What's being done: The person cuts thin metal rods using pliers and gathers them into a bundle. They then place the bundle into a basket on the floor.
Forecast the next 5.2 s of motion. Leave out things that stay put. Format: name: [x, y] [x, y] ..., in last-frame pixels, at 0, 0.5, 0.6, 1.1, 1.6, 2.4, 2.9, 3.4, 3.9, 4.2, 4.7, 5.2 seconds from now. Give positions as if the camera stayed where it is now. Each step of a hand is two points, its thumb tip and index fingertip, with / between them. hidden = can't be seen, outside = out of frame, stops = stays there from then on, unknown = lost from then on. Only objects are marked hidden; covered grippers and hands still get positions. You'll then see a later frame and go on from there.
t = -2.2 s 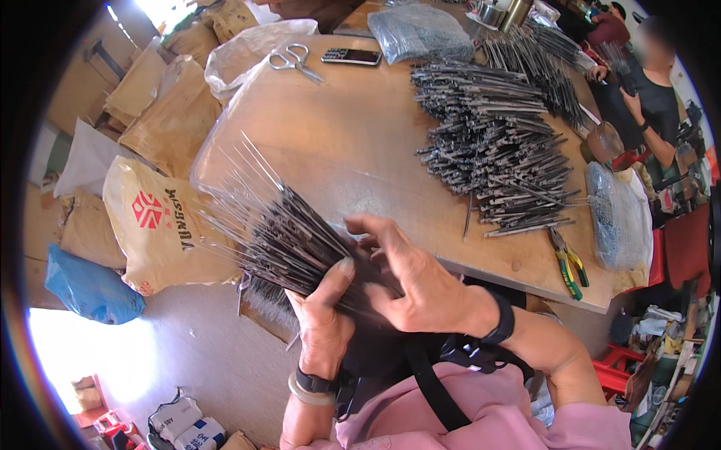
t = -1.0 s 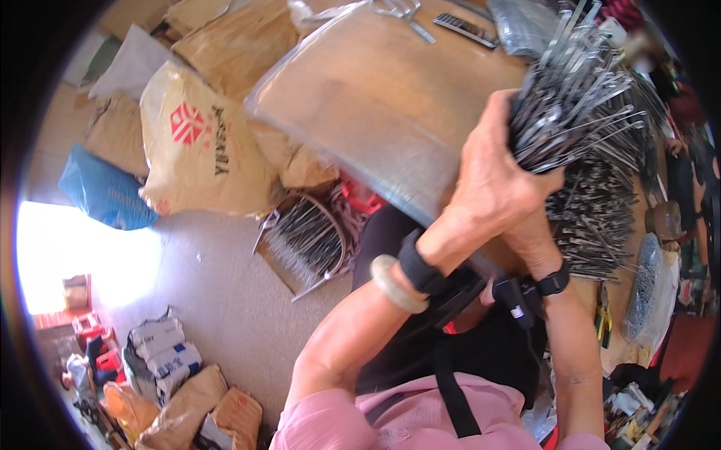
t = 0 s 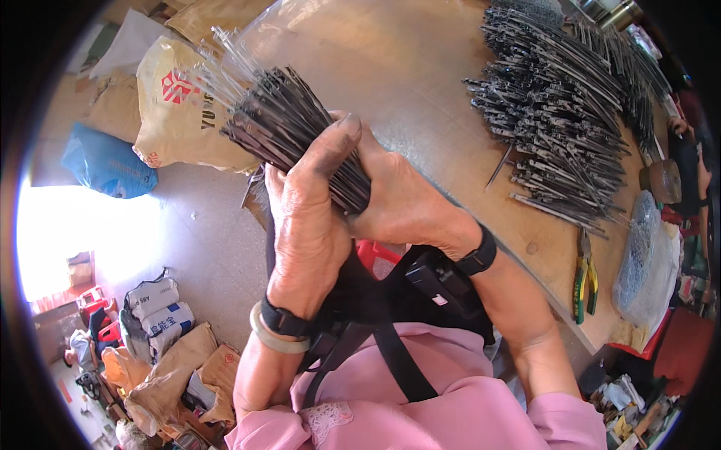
bundle of thin dark metal rods: [291, 129] [237, 169] [228, 169] [285, 198] [298, 210] [309, 206] hidden hidden hidden hidden hidden hidden
left hand: [347, 128]/[341, 120] [270, 176]/[261, 165] [245, 183]/[240, 171] [265, 245]/[260, 233] [293, 235]/[282, 210] [311, 222]/[301, 201] [309, 221]/[297, 196] [309, 224]/[296, 198] stops
right hand: [344, 213]/[340, 115] [285, 237]/[271, 178] [274, 222]/[260, 173] [309, 185]/[291, 178] [313, 199]/[301, 199] [314, 224]/[310, 216] [431, 237]/[436, 237] [429, 223]/[440, 224] [443, 222]/[448, 221] [437, 224]/[439, 224] [405, 204]/[418, 203] [409, 192]/[419, 192]

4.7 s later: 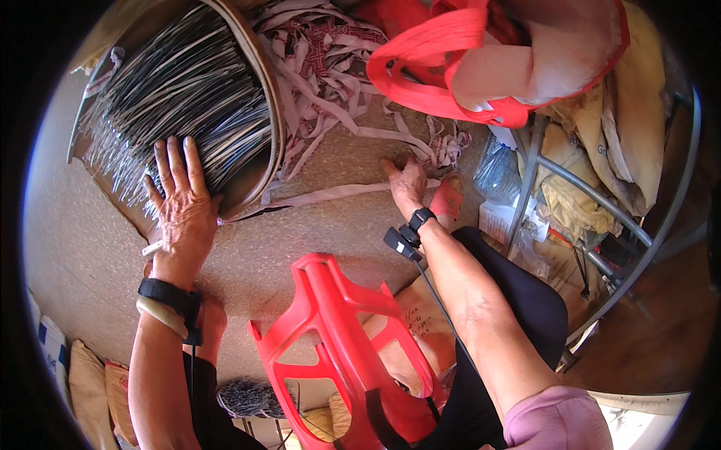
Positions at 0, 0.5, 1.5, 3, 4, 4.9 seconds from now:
thin silver wire: hidden hidden hidden outside [502, 444] outside
left hand: [208, 198]/[185, 138] [214, 197]/[190, 137] [199, 224]/[179, 142] outside outside/[500, 438] outside/[483, 442]
right hand: [382, 161]/[397, 163] [397, 146]/[405, 148] [350, 204]/[349, 211] outside [520, 429]/[517, 427] outside

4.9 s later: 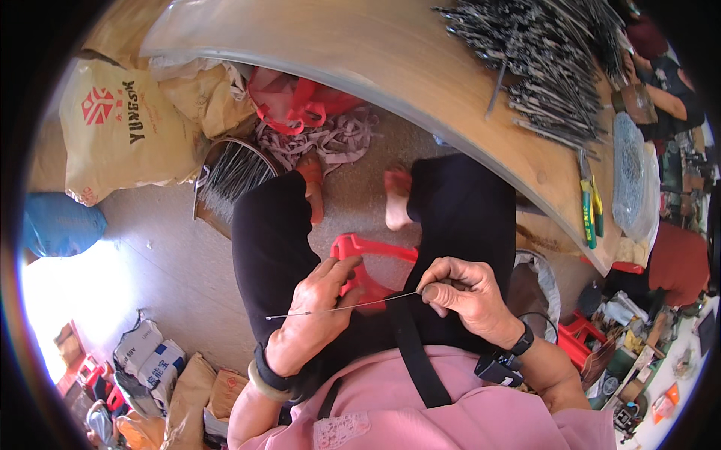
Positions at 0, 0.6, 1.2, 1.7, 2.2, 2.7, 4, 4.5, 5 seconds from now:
thin silver wire: [344, 307] [285, 297] hidden hidden hidden hidden [448, 293] hidden hidden
thin silver wire: hidden hidden hidden hidden hidden hidden [458, 301] [634, 244] [658, 121]
left hand: [359, 293]/[361, 262] [328, 297]/[338, 283] [207, 252]/[209, 237] [214, 315]/[209, 319] unknown
right hand: [423, 292]/[421, 293] [343, 297]/[345, 304] [391, 182]/[399, 176] [433, 146]/[440, 143] [439, 151]/[446, 148] [388, 149]/[396, 146] [476, 294]/[462, 288] [636, 250]/[634, 238] [663, 131]/[663, 131]

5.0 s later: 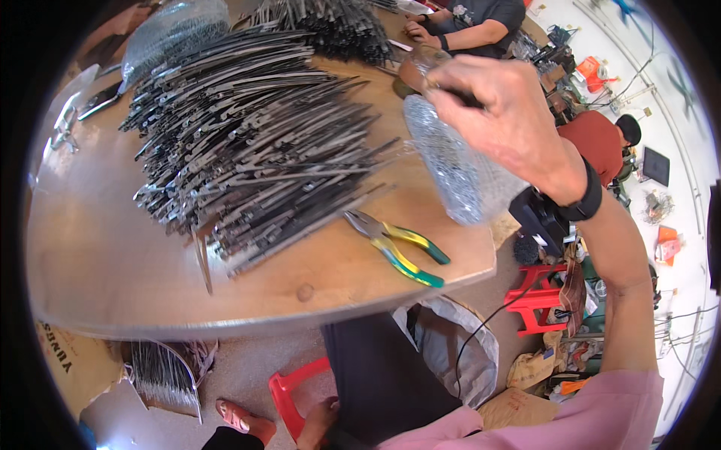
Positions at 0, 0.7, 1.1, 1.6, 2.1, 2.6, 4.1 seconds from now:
thin silver wire: hidden hidden hidden hidden [447, 344] [428, 371] [350, 344]
thin silver wire: [426, 84] [421, 142] hidden hidden hidden hidden hidden
left hand: [336, 404]/[336, 397] [293, 378]/[297, 366] [299, 393]/[290, 372] [443, 358]/[442, 319] [423, 363]/[433, 350] [407, 381]/[419, 370] [177, 377]/[170, 362]
right hand: [440, 90]/[443, 89] [448, 147]/[453, 146] [491, 129]/[499, 129] [497, 340]/[500, 325] [465, 334]/[466, 324] [442, 368]/[444, 359] [479, 305]/[471, 303]

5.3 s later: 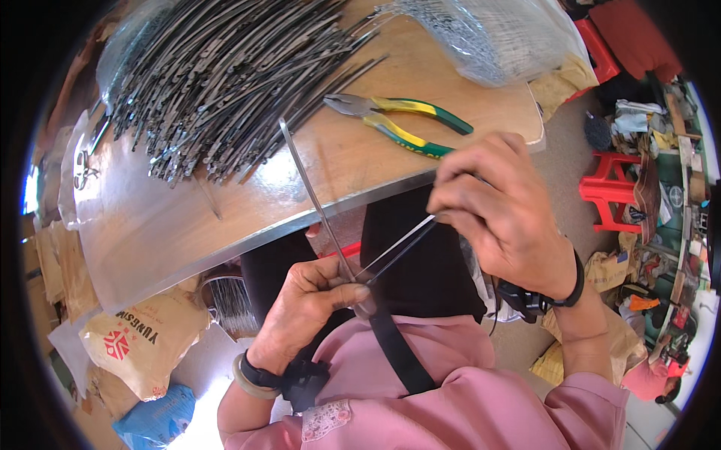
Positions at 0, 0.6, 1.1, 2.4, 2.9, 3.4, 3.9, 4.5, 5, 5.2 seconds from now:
pliers with yellow-green handles: [391, 117] [391, 117] [391, 117] [414, 233] [364, 224] outside [556, 97] [522, 141] [503, 145] [524, 150]
hinged dark metal rib: [354, 281] [351, 290] [347, 278] [349, 240] [257, 286] [164, 242] hidden hidden hidden hidden
thin silver wire: [397, 244] [384, 262] [332, 301] hidden hidden hidden hidden hidden hidden hidden
thin silver wire: hidden hidden hidden hidden hidden hidden [453, 102] [489, 134] [416, 186] [408, 203]
left hand: [364, 292]/[370, 283] [368, 297]/[372, 287] [353, 276]/[369, 265] [342, 240]/[347, 234] [246, 274]/[248, 270] [172, 230]/[163, 211] [200, 131]/[197, 116] [188, 130]/[183, 124] [183, 133]/[181, 123] [186, 121]/[178, 119]
right hand: [449, 216]/[448, 206] [422, 240]/[417, 232] [394, 251]/[390, 245] [419, 272]/[415, 234] [380, 261]/[377, 219] [435, 13]/[435, 1] [506, 125]/[511, 114] [536, 164]/[521, 166] [488, 175]/[483, 169] [489, 188]/[490, 179]

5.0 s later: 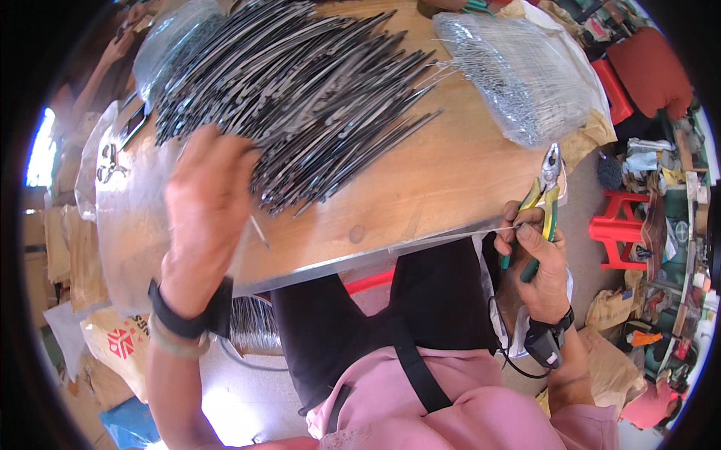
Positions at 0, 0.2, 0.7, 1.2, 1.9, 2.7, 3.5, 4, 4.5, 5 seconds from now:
pliers with yellow-green handles: [539, 208] [554, 213] [540, 208] [550, 208] [598, 224] [431, 261] [471, 285] [454, 300] [429, 305] [419, 301]
hinged dark metal rib: hidden hidden [272, 146] [249, 196] [393, 309] [390, 316] [394, 308] [391, 307] [379, 303] [374, 298]
thin silver wire: [462, 237] [452, 252] [454, 245] [458, 272] [481, 297] [422, 298] hidden hidden hidden hidden
left hand: [245, 157]/[245, 146] [251, 146]/[243, 143] [278, 150]/[271, 137] [219, 222]/[230, 232] [398, 323]/[405, 286] [394, 328]/[402, 314] [399, 303]/[403, 305] [396, 308]/[399, 300] [383, 301]/[387, 302] [375, 297]/[378, 300]
right hand: [524, 233]/[519, 226] [523, 244]/[523, 235] [513, 238]/[514, 230] [524, 252]/[520, 240] [568, 275]/[562, 255] [470, 284]/[460, 262] [468, 314]/[470, 287] [461, 329]/[456, 299] [445, 337]/[444, 308] [433, 338]/[430, 304]

